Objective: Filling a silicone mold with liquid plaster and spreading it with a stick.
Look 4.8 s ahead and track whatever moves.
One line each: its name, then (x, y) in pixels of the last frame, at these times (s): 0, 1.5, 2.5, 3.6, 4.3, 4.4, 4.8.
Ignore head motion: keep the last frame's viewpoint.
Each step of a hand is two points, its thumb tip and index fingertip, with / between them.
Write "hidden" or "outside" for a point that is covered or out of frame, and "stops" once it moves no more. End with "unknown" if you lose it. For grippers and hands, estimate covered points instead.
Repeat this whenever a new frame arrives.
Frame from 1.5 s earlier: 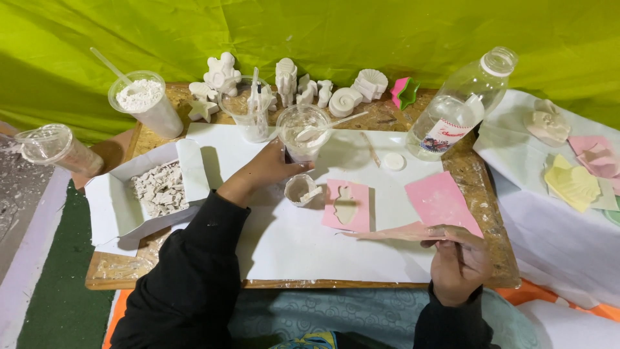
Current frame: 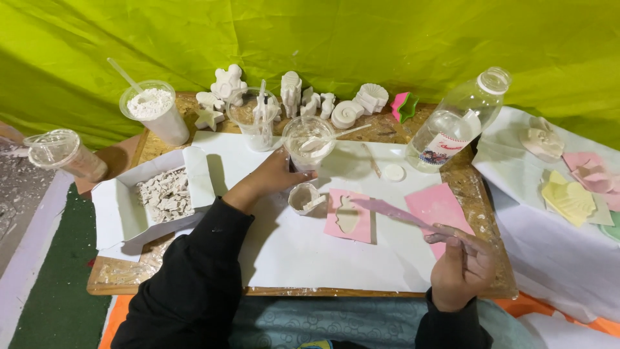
pink paper sheet: (397, 213) (405, 237) (405, 212) (395, 242) (391, 271) (395, 230) (398, 231)
right hand: (454, 236)/(459, 231) (449, 242)/(442, 235) (461, 238)/(466, 239) (450, 245)/(455, 241) (444, 255)/(444, 248) (449, 239)/(449, 234) (450, 241)/(451, 236)

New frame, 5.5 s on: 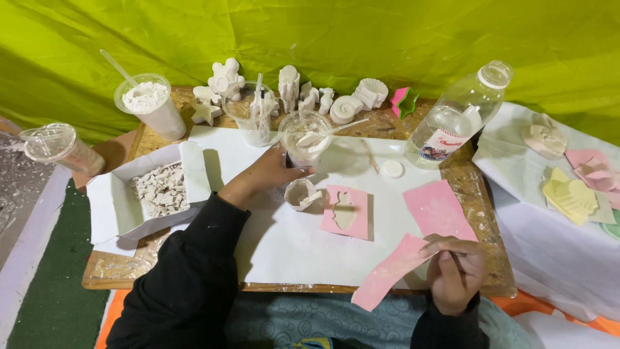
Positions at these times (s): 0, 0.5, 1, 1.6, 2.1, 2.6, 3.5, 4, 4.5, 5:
pink paper sheet: (392, 270) (402, 220) (393, 196) (384, 264) (384, 267) (402, 221) (393, 204) (373, 262) (383, 270) (398, 239)
right hand: (445, 253)/(444, 244) (450, 236)/(454, 231) (444, 238)/(448, 232) (434, 255)/(430, 248) (442, 245)/(434, 240) (448, 237)/(448, 229) (440, 241)/(440, 233) (438, 256)/(434, 250) (443, 249)/(440, 246) (455, 241)/(453, 235)

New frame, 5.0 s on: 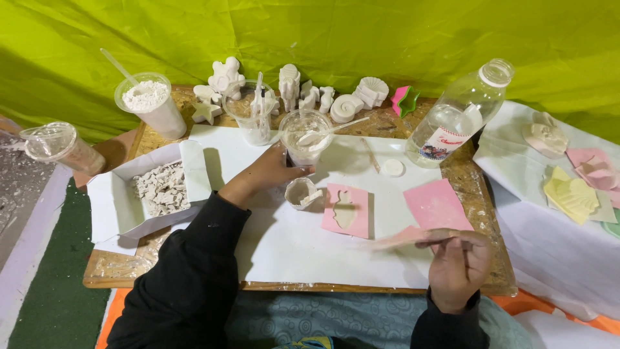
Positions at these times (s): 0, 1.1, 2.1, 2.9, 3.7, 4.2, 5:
pink paper sheet: (399, 238) (393, 220) (406, 232) (398, 230) (398, 201) (390, 212) (370, 232)
right hand: (456, 240)/(454, 234) (456, 243)/(453, 239) (464, 239)/(461, 234) (458, 239)/(460, 233) (457, 233)/(453, 231) (442, 245)/(436, 240) (437, 250)/(431, 245)

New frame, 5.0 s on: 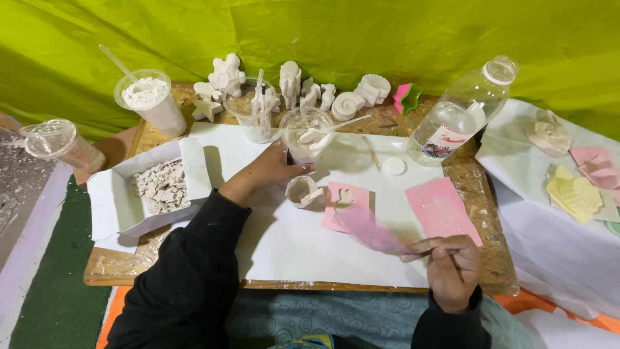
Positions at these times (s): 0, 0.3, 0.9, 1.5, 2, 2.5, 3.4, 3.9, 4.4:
pink paper sheet: (372, 231) (400, 199) (389, 237) (395, 231) (373, 229) (376, 259) (399, 226) (399, 199) (387, 239)
left hand: (314, 167)/(307, 135) (315, 167)/(306, 135) (314, 167)/(308, 135) (314, 168)/(299, 129) (308, 157)/(301, 120) (306, 158)/(292, 172) (306, 157)/(294, 173) stops
right hand: (439, 249)/(434, 244) (454, 235)/(450, 233) (449, 242)/(442, 235) (450, 240)/(448, 234) (442, 247)/(437, 240) (438, 255)/(432, 245) (454, 237)/(452, 232) (450, 236)/(449, 231) (445, 244)/(442, 238)

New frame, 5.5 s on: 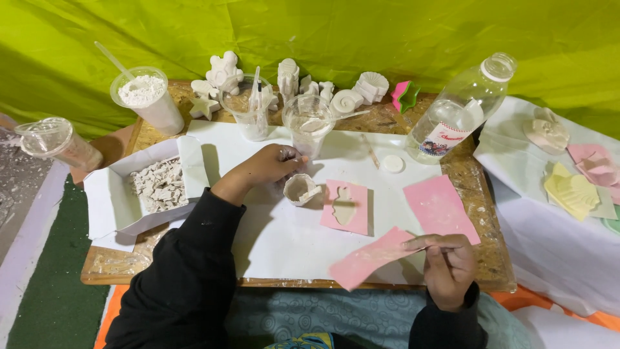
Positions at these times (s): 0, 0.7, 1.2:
pink paper sheet: (373, 258) (383, 210) (372, 241)

